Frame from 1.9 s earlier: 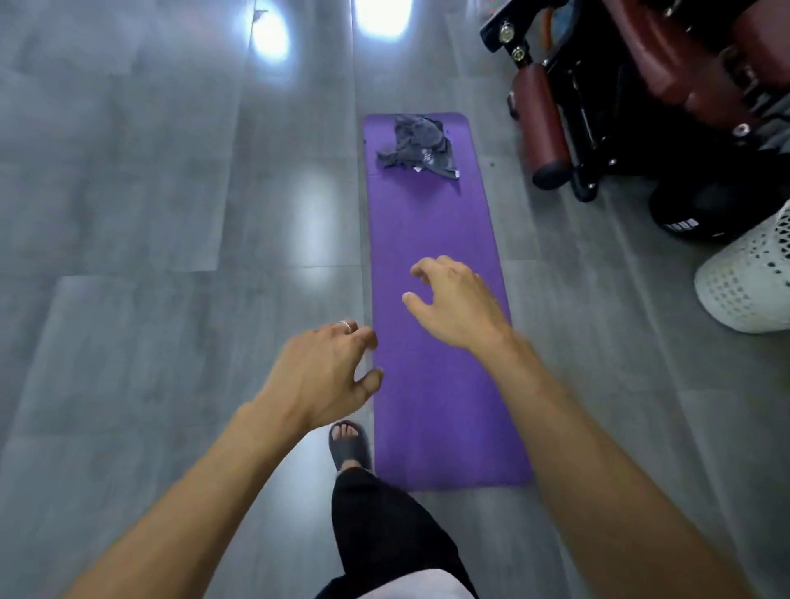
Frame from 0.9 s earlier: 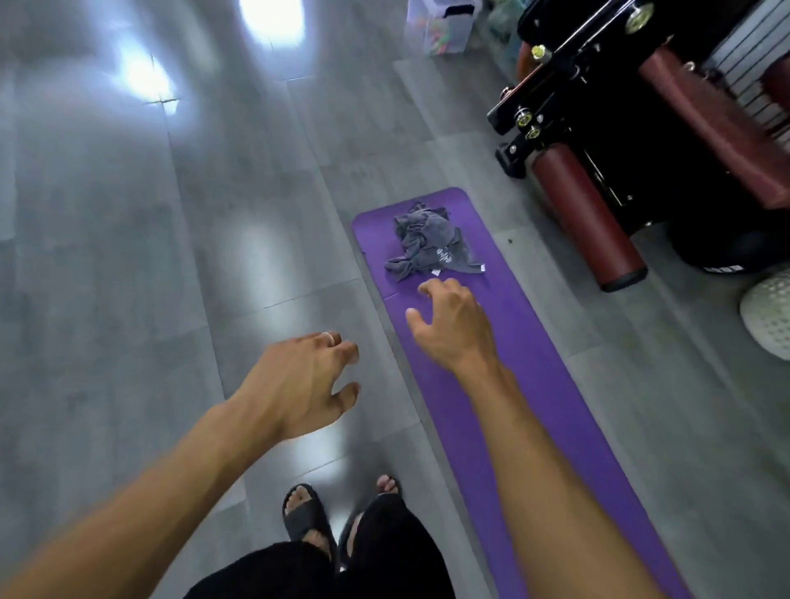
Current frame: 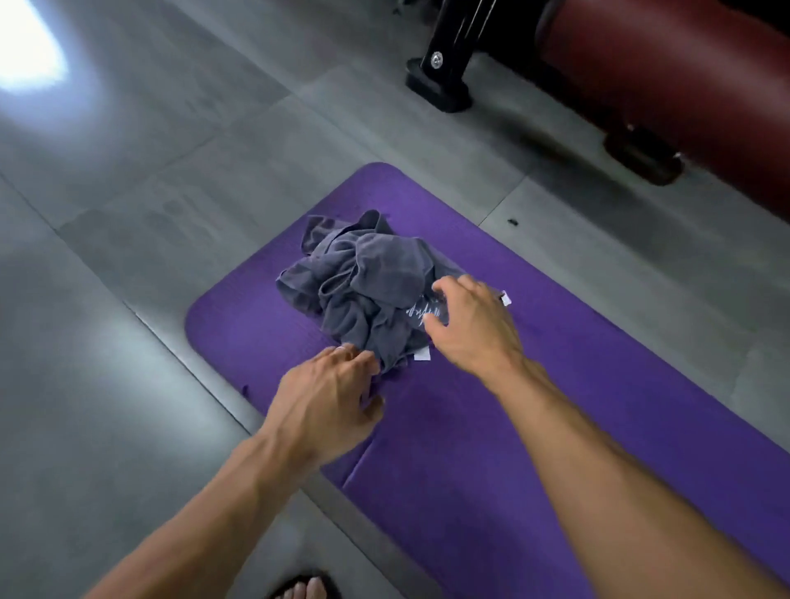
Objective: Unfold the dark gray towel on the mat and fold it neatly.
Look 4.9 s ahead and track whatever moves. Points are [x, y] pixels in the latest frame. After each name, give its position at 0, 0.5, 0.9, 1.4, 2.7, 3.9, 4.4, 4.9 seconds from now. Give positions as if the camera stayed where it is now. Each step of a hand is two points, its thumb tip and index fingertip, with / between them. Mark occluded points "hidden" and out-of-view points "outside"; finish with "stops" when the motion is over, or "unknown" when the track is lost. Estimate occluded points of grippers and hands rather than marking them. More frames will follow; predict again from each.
dark gray towel with white logo: [385, 274] [401, 280] [433, 310] [572, 397] [663, 514] [605, 518] [611, 539] [562, 501]
left hand: [380, 388]/[369, 379] [399, 308]/[391, 261] [516, 356]/[501, 338] [731, 467]/[733, 447] outside [533, 458]/[530, 409] [505, 428]/[489, 410] [491, 431]/[475, 426]
right hand: [428, 309]/[435, 284] [433, 288]/[425, 293] [582, 325]/[572, 339] outside outside [639, 456]/[669, 432] [622, 485]/[629, 501] [568, 406]/[568, 410]

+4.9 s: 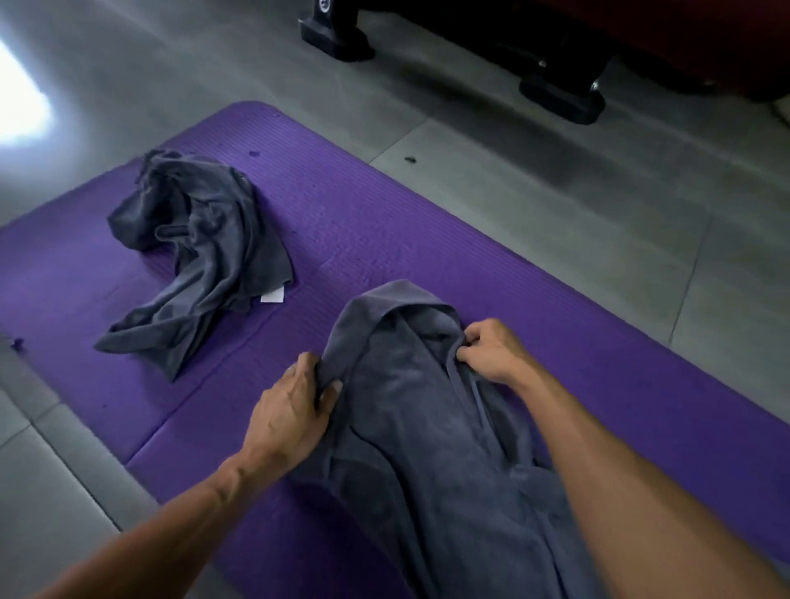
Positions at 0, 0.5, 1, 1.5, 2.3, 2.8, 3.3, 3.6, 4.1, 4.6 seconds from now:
dark gray towel with white logo: [463, 482] [432, 470] [436, 471] [451, 470] [420, 450] [415, 438] [385, 426] [419, 428] [471, 464] [484, 496]
left hand: [342, 379]/[321, 375] [291, 449]/[267, 391] [285, 461]/[264, 470] [292, 438]/[265, 413] [276, 469]/[279, 465] [219, 406]/[204, 419] [294, 389]/[278, 347] [316, 414]/[295, 358] [478, 377]/[468, 350] [517, 351]/[536, 350]
right hand: [461, 351]/[462, 358] [432, 293]/[436, 279] [421, 372]/[428, 366] [431, 315]/[443, 315] [405, 326]/[402, 322] [417, 256]/[416, 256] [310, 317]/[311, 286] [381, 249]/[393, 220] [573, 402]/[599, 376] [561, 417]/[575, 412]

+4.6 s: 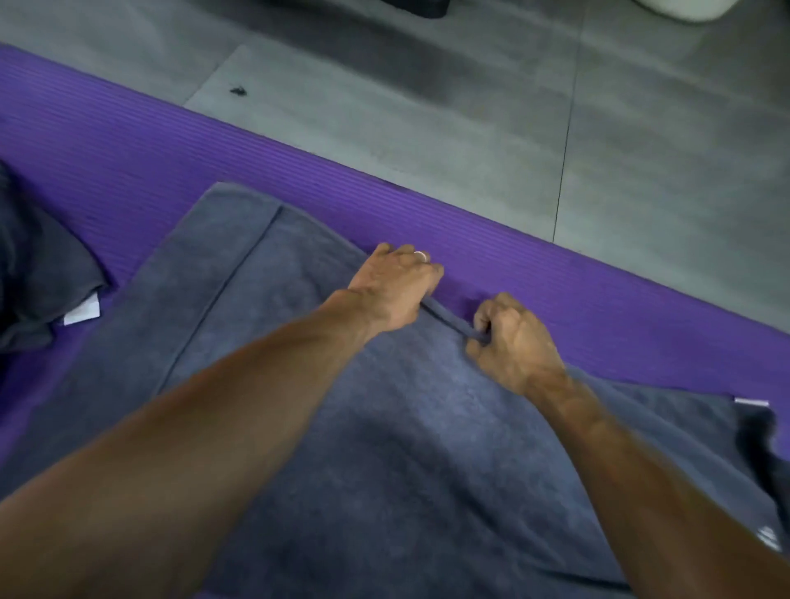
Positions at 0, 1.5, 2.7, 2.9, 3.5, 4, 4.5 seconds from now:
dark gray towel with white logo: [407, 451] [456, 441] [547, 455] [558, 462] [546, 430] [556, 434] [571, 480]
left hand: [408, 290]/[428, 283] [443, 330]/[434, 284] [625, 339]/[627, 323] [671, 376]/[675, 344] [717, 514]/[713, 422] [724, 526]/[718, 421] outside
right hand: [467, 344]/[477, 335] [600, 376]/[600, 348] outside outside outside outside outside

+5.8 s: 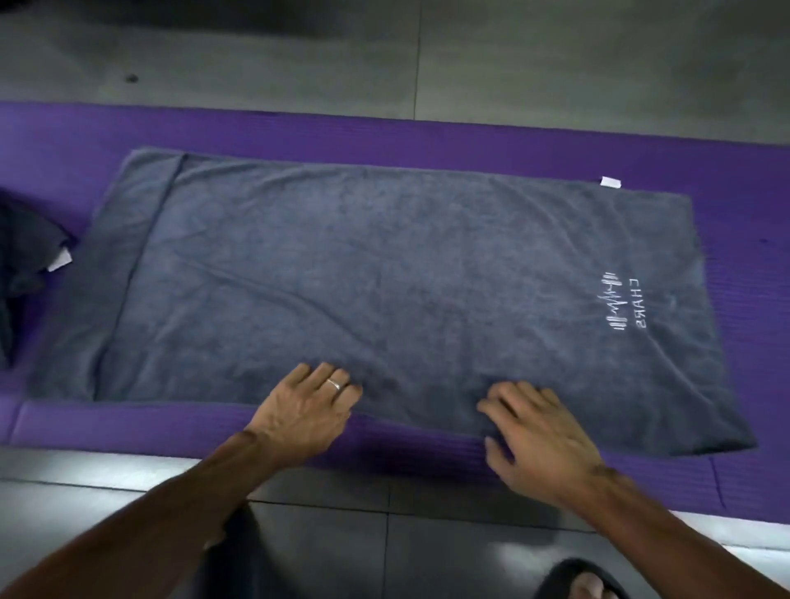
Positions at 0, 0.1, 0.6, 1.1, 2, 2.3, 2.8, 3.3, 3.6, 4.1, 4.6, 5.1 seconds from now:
dark gray towel with white logo: [395, 294] [398, 296] [364, 296] [370, 296] [422, 294] [428, 294] [439, 298] [489, 304] [537, 298] [471, 289] [361, 291] [243, 276]
left hand: [343, 410]/[345, 394] [312, 400]/[318, 392] [185, 401]/[195, 376] [299, 352]/[282, 312] [545, 334]/[536, 290] [560, 309]/[545, 270] [596, 317]/[573, 253] [707, 338]/[735, 315] [727, 341]/[731, 343] [625, 317]/[628, 279] [443, 285]/[429, 307] [184, 276]/[183, 300]
right hand: [495, 442]/[491, 416] [437, 433]/[433, 421] [253, 411]/[256, 361] [366, 347]/[380, 313] [592, 370]/[604, 336] [700, 336]/[717, 318] [640, 227]/[646, 200] [745, 284]/[743, 257] [748, 285]/[746, 247] [658, 246]/[660, 243] [505, 182]/[519, 174] [249, 149]/[276, 127]

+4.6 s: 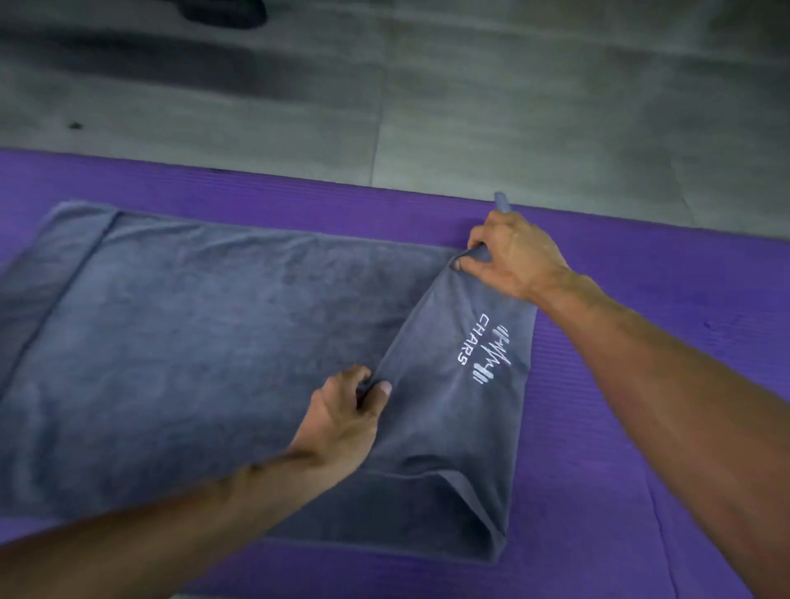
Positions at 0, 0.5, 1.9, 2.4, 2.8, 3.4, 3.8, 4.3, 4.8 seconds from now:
dark gray towel with white logo: [290, 377] [148, 360] [131, 350] [152, 348] [148, 355] [146, 352] [125, 353] [184, 375] [126, 381]
left hand: [381, 374]/[363, 400] [67, 363]/[64, 391] [54, 425]/[24, 378] [171, 392]/[157, 342] [259, 428]/[255, 374] [328, 467]/[304, 407] [235, 422]/[219, 444] [280, 443]/[263, 465] [79, 422]/[59, 445]
right hand: [452, 262]/[467, 252] [173, 217]/[209, 194] [59, 271]/[69, 234] [236, 258]/[242, 225] [298, 318]/[288, 285] [336, 269]/[335, 239] [348, 331]/[321, 279] [387, 285]/[378, 275] [223, 239]/[219, 223]

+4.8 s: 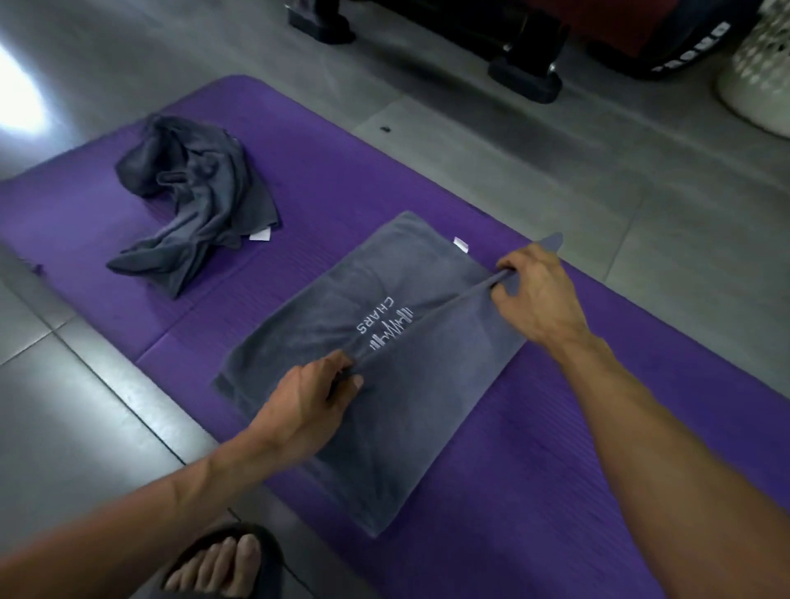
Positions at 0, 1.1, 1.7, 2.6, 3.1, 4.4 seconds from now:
dark gray towel with white logo: [389, 358] [375, 331] [372, 337] [376, 324] [399, 356] [442, 357]
left hand: [357, 374]/[348, 387] [344, 347]/[329, 299] [393, 383]/[376, 326] [364, 400]/[367, 399] [382, 428]/[382, 430] [411, 384]/[418, 352]
right hand: [502, 284]/[500, 268] [381, 263]/[388, 232] [436, 313]/[438, 279] [479, 373]/[473, 323] [514, 353]/[504, 346] [497, 309]/[502, 300]

